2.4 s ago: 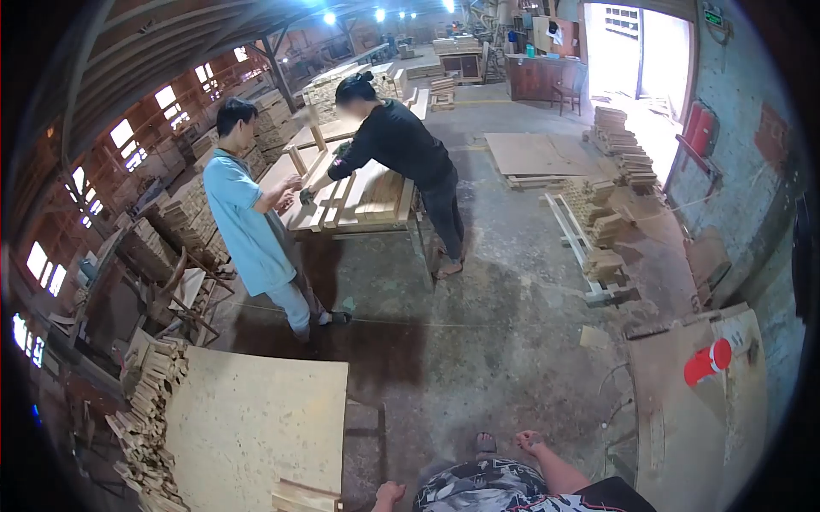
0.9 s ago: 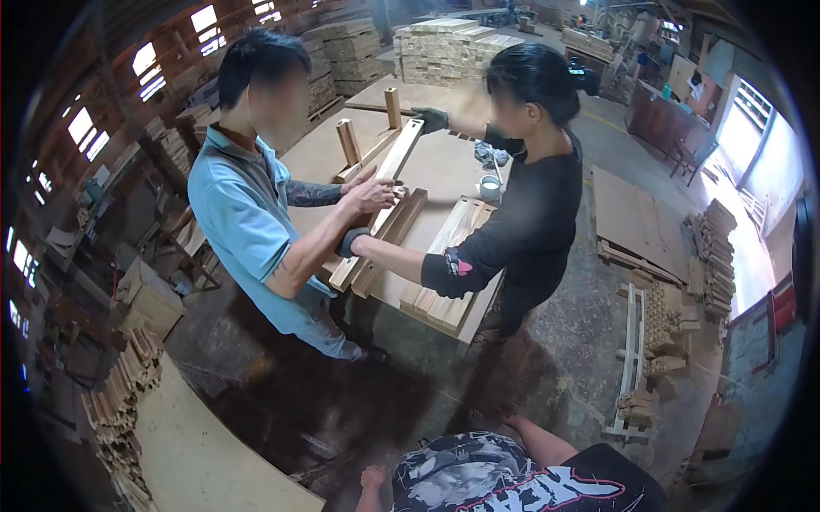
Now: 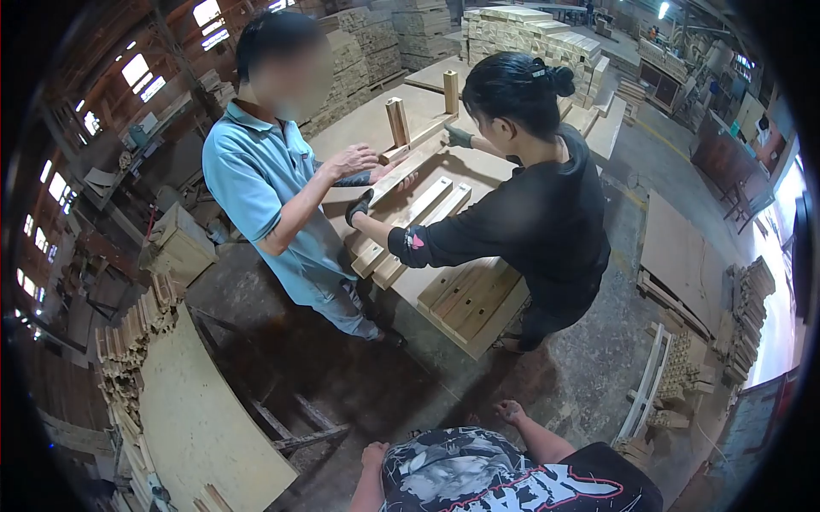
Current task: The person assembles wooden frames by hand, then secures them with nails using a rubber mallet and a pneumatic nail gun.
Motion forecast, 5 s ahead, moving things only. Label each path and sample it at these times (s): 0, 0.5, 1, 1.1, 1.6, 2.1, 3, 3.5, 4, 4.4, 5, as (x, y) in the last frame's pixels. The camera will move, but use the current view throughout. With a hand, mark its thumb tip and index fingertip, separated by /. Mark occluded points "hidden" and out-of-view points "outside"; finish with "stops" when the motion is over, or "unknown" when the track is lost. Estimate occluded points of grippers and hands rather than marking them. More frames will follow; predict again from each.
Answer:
wooden rail with mortise holes: (405, 223) (405, 223) (406, 223) (401, 226) (315, 291) (367, 160) (420, 80) (423, 75) (411, 81) stops
left hand: (389, 444)/(384, 448) (365, 333)/(367, 339) (349, 258)/(363, 267) (342, 262)/(354, 270) (268, 358)/(267, 347) (341, 208)/(340, 187) (403, 92)/(404, 78) (397, 96)/(394, 79) (380, 110)/(370, 97) (377, 251)/(375, 240) (334, 392)/(329, 391)
right hand: (494, 407)/(494, 406) (511, 404)/(511, 406) (464, 385)/(469, 387) (426, 360)/(430, 362) (317, 283)/(322, 293) (373, 223)/(389, 212) (410, 265)/(412, 260) (404, 276)/(407, 271) (388, 304)/(392, 299) (395, 348)/(398, 341) (470, 393)/(474, 395)

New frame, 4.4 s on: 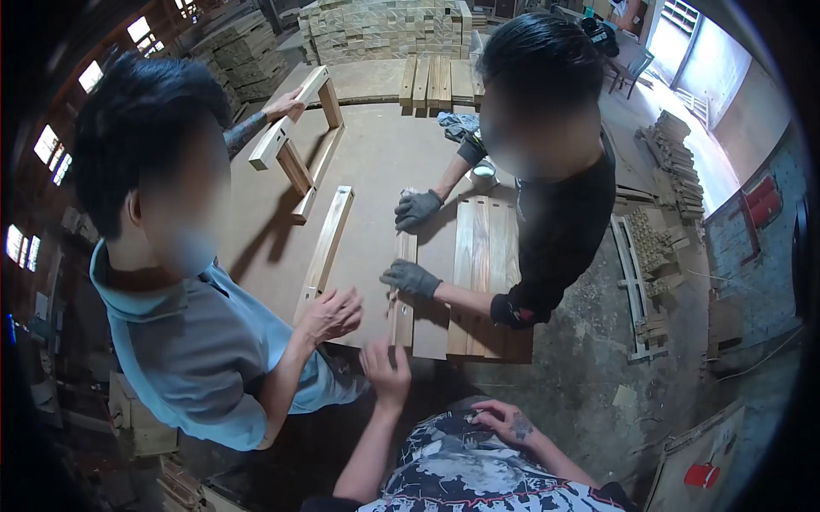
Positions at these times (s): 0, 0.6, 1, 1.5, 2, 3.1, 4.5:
left hand: (396, 346)/(385, 336) (416, 470)/(409, 471) (466, 472)/(458, 471) (465, 479)/(456, 478) (445, 496)/(438, 497) (450, 489)/(442, 489) (450, 489)/(445, 489)
right hand: (481, 417)/(474, 408) (539, 390)/(539, 387) (587, 417)/(586, 420) (567, 414)/(565, 415) (561, 422)/(560, 420) (563, 426)/(562, 425) (562, 429)/(562, 428)

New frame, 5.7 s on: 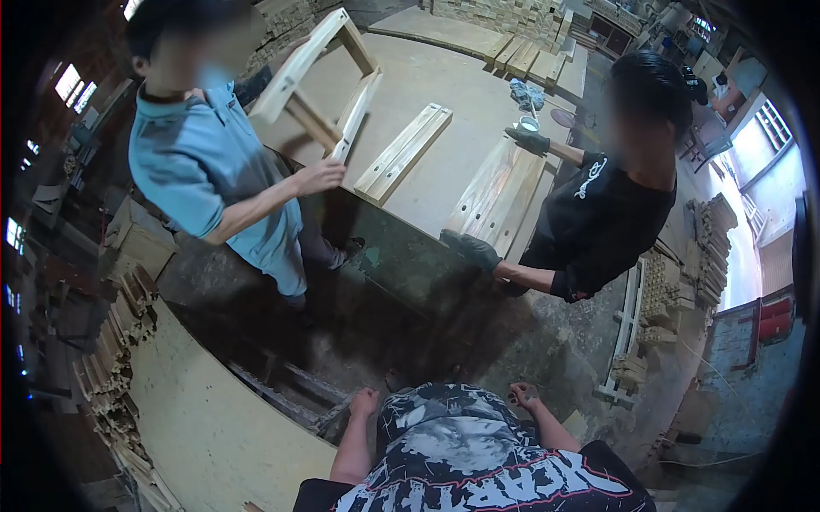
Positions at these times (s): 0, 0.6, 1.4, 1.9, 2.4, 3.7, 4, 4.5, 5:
rectangular wooden frame: (323, 92) (323, 92) (323, 92) (323, 92) (323, 92) (175, 451) (184, 480) outside outside
left hand: (378, 392)/(373, 393) (394, 409)/(388, 407) (244, 459)/(249, 458) outside outside outside outside outside outside
right hand: (510, 384)/(509, 386) (511, 385)/(510, 389) (470, 422)/(470, 422) (416, 510)/(419, 504) outside (200, 498)/(189, 491) outside outside/(184, 508) outside

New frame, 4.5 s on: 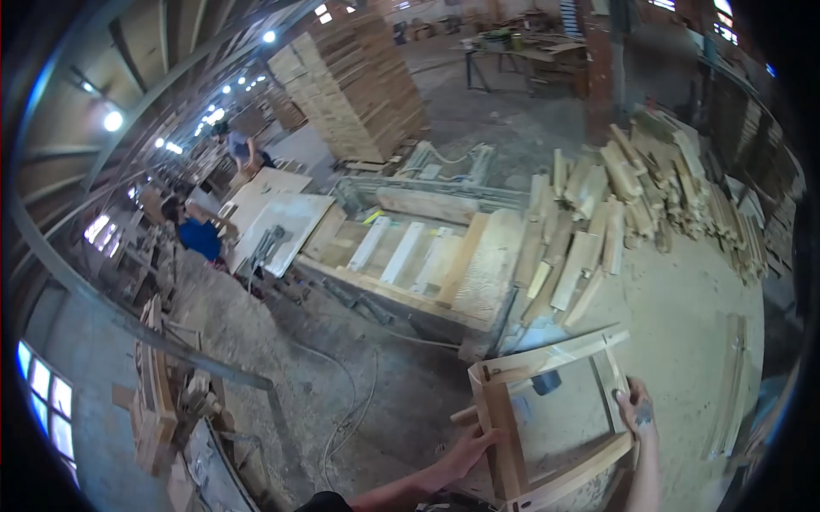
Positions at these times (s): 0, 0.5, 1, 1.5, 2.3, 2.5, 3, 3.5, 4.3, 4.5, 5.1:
rectangular wooden frame: (553, 416) (481, 395) (341, 316) (363, 243) (391, 251) (405, 260) stops
rubber mallet with wooden handle: (528, 388) (528, 388) (528, 388) (528, 388) (528, 388) (528, 388) (528, 388) (528, 388) (528, 388) (528, 388) (546, 403)
left hand: (502, 427)/(508, 424) (390, 375)/(394, 369) (286, 316)/(287, 313) (320, 235)/(318, 233) (359, 228)/(356, 226) (367, 239)/(362, 240) (310, 265)/(313, 267) (272, 266)/(282, 269) (303, 287)/(307, 300) (311, 307)/(310, 321) (344, 285)/(343, 289)
right hand: (618, 396)/(631, 378) (510, 415)/(549, 400) (346, 312)/(373, 300) (374, 245)/(403, 242) (370, 267)/(381, 265) (382, 272)/(391, 273) (404, 324)/(410, 327) (472, 349)/(473, 355) (462, 362)/(476, 368) (457, 380)/(467, 382) (501, 409)/(507, 416)

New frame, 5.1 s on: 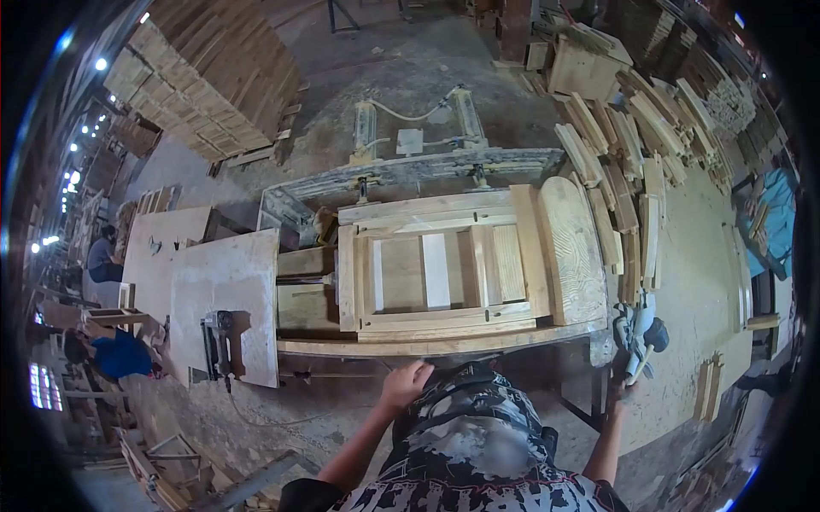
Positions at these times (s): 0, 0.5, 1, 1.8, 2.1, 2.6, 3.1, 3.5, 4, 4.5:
rubber mallet with wooden handle: (647, 351) (517, 264) (209, 160) (225, 190) (377, 176) (437, 214) (462, 249) (298, 129) (315, 132) (200, 124)
left hand: (429, 373)/(422, 375) (501, 319)/(499, 308) (221, 206)/(227, 212) (280, 189)/(292, 207) (377, 239)/(373, 245) (426, 233)/(426, 243) (417, 195)/(405, 206) (404, 157)/(393, 186) (415, 195)/(401, 216) (279, 173)/(271, 201)
right hand: (623, 377)/(627, 378) (491, 342)/(506, 322) (519, 303)/(538, 289) (523, 303)/(539, 294) (527, 307)/(539, 300) (534, 310)/(542, 306) (533, 311)/(541, 306) (534, 312)/(542, 306) (531, 311)/(538, 307) (530, 310)/(535, 305)

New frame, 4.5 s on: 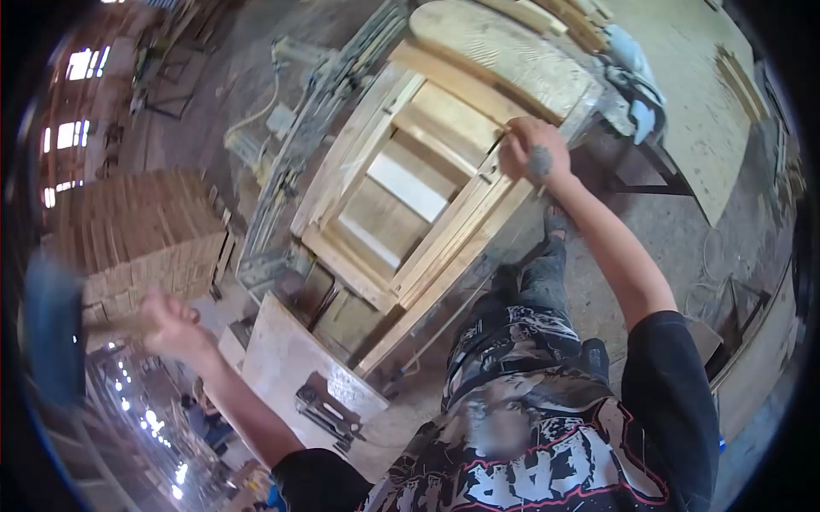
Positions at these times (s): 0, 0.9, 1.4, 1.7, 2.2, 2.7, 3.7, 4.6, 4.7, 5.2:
rubber mallet with wooden handle: (87, 333) (439, 194) (586, 64) (570, 67) (576, 70) stops
pneumatic nail gun: (328, 410) (328, 410) (328, 410) (328, 410) (321, 410) (313, 381) (304, 264) (368, 144) stops
left hand: (165, 285)/(186, 306) (437, 292)/(429, 284) (331, 373)/(342, 374) (332, 391)/(327, 398) (323, 401)/(301, 411) (302, 367)/(302, 370) (298, 245)/(305, 250) (382, 111)/(384, 121) (383, 108)/(386, 118) (385, 102)/(389, 115)
right hand: (514, 137)/(514, 128) (418, 252)/(416, 262) (578, 63)/(590, 90) (553, 61)/(576, 88) (421, 221)/(435, 217) (364, 283)/(369, 279) (336, 263)/(357, 270) (406, 152)/(407, 164) stops

